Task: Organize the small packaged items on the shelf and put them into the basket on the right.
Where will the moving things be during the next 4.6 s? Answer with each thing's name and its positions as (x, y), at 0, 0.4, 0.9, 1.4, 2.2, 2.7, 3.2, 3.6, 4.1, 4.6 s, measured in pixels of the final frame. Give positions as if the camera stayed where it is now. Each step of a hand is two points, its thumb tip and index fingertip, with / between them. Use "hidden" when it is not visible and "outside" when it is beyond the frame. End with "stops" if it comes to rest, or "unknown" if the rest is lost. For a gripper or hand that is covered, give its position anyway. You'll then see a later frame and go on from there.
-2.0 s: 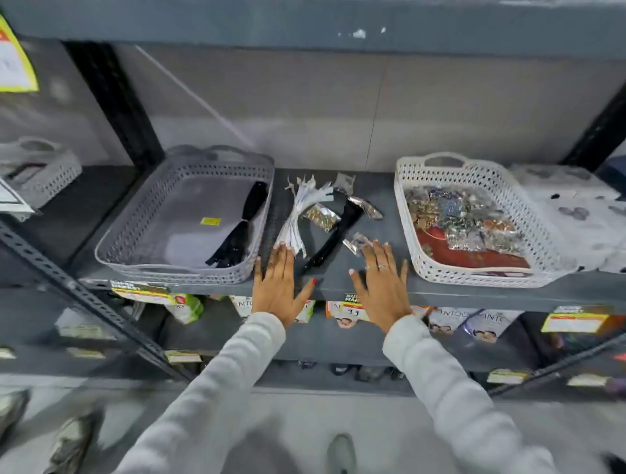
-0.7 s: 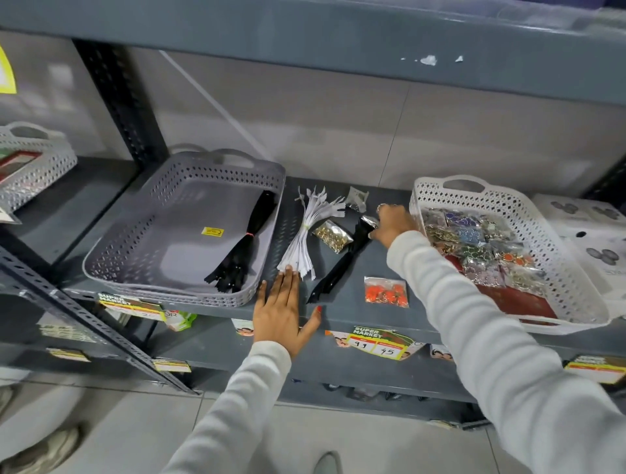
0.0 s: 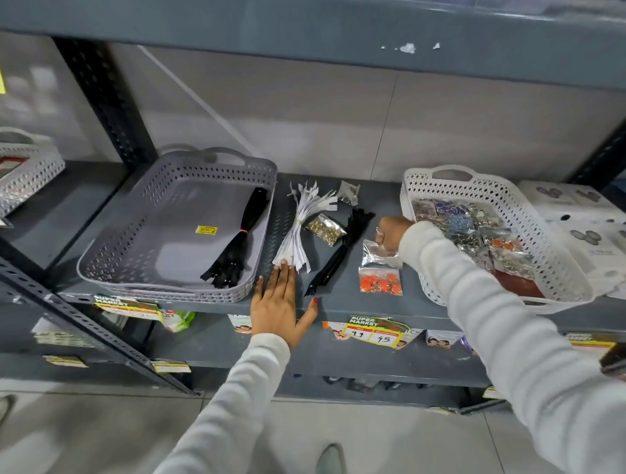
packet of dark ring beads: (380, 254) (384, 255) (380, 252) (380, 238) (374, 244) (380, 254) stops
packet of gold beads: (326, 229) (326, 229) (326, 229) (326, 229) (326, 229) (326, 229) (329, 215) (387, 229) hidden hidden
bundle of black ties: (339, 253) (339, 253) (339, 253) (339, 253) (339, 253) (339, 253) (339, 253) (339, 253) (338, 252) (327, 227)
left hand: (313, 297)/(287, 264) (315, 294)/(287, 264) (314, 295)/(288, 265) (313, 297)/(288, 267) (313, 296)/(287, 267) (314, 293)/(287, 266) (311, 299)/(287, 277) (311, 299)/(286, 278) (311, 298)/(286, 276) (313, 301)/(288, 283)
right hand: (384, 238)/(381, 236) (380, 220)/(370, 221) (372, 247)/(376, 232) (381, 227)/(375, 221) (382, 228)/(385, 226) (366, 227)/(369, 220) (337, 210)/(337, 205) (385, 198)/(389, 198) (364, 228)/(346, 219) (338, 210)/(332, 209)

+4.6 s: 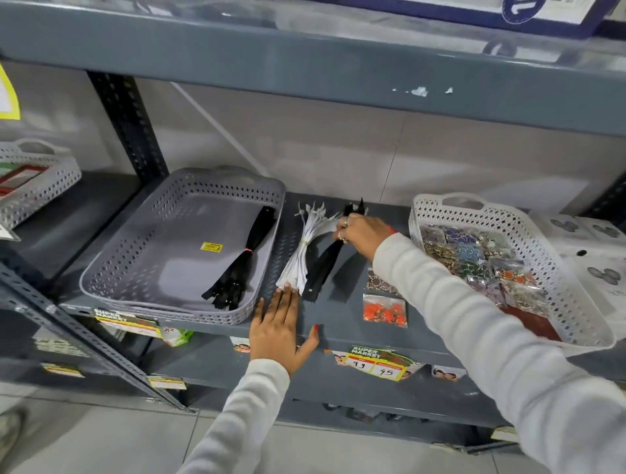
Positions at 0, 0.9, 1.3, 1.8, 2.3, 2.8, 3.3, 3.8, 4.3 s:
packet of orange beads: (384, 311) (384, 311) (384, 311) (384, 311) (384, 311) (384, 311) (384, 311) (384, 311) (392, 277)
packet of blue beads: (354, 216) (354, 217) (357, 213) (389, 241) stops
bundle of black ties: (333, 251) (304, 226) (304, 226) (304, 226) (304, 226) (299, 231) (289, 217) stops
bundle of white ties: (305, 243) (305, 243) (305, 243) (305, 243) (305, 243) (308, 253) (304, 236) (303, 229) (303, 229)
left hand: (314, 328)/(290, 306) (314, 327)/(291, 303) (313, 325)/(290, 300) (314, 311)/(290, 305) (313, 325)/(290, 307) (314, 317)/(293, 310) (315, 330)/(296, 306) (328, 316)/(312, 276) (354, 309)/(340, 273)
right hand: (345, 235)/(338, 233) (364, 218)/(353, 208) (365, 216)/(353, 213) (388, 229)/(386, 222) (337, 236)/(343, 237) (290, 232)/(315, 227) (284, 217)/(304, 210) (368, 279)/(362, 274) (412, 258)/(399, 257)

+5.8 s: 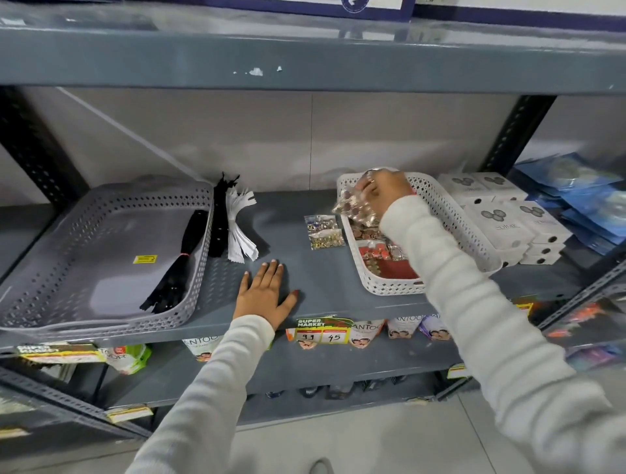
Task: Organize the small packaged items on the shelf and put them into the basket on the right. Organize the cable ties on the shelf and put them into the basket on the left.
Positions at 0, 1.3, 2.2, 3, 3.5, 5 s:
packet of dark ring beads: (354, 206) hidden (382, 269) stops
packet of gold beads: (326, 238) (320, 242) (417, 269) stops
packet of blue beads: (321, 224) (321, 224) (321, 224) (313, 228) (395, 208) (438, 263)
bundle of white ties: (237, 224) (237, 224) (237, 224) (237, 224) (237, 224) (236, 209)
left hand: (294, 287)/(279, 259) (295, 286)/(278, 259) (294, 287)/(279, 259) (295, 287)/(279, 259) (295, 288)/(279, 260) (243, 219)/(231, 221)
right hand: (375, 191)/(362, 193) (320, 223)/(319, 221) (410, 251)/(406, 247) (313, 210)/(313, 212) (404, 192)/(401, 186) (288, 274)/(301, 253)

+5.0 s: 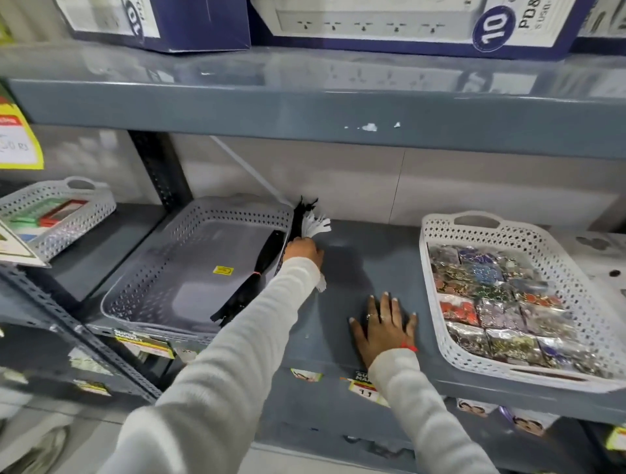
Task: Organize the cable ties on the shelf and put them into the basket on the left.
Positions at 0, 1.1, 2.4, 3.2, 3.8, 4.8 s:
bundle of black ties: (298, 220) (298, 220) (299, 235) (255, 241) (263, 264) (259, 278)
bundle of white ties: (312, 237) (237, 197) (217, 263) (217, 263) (217, 263) (245, 259)
left hand: (317, 248)/(305, 247) (235, 207)/(232, 201) (312, 249)/(304, 245) (257, 238)/(251, 233) (254, 270)/(250, 271) (248, 260)/(244, 258)

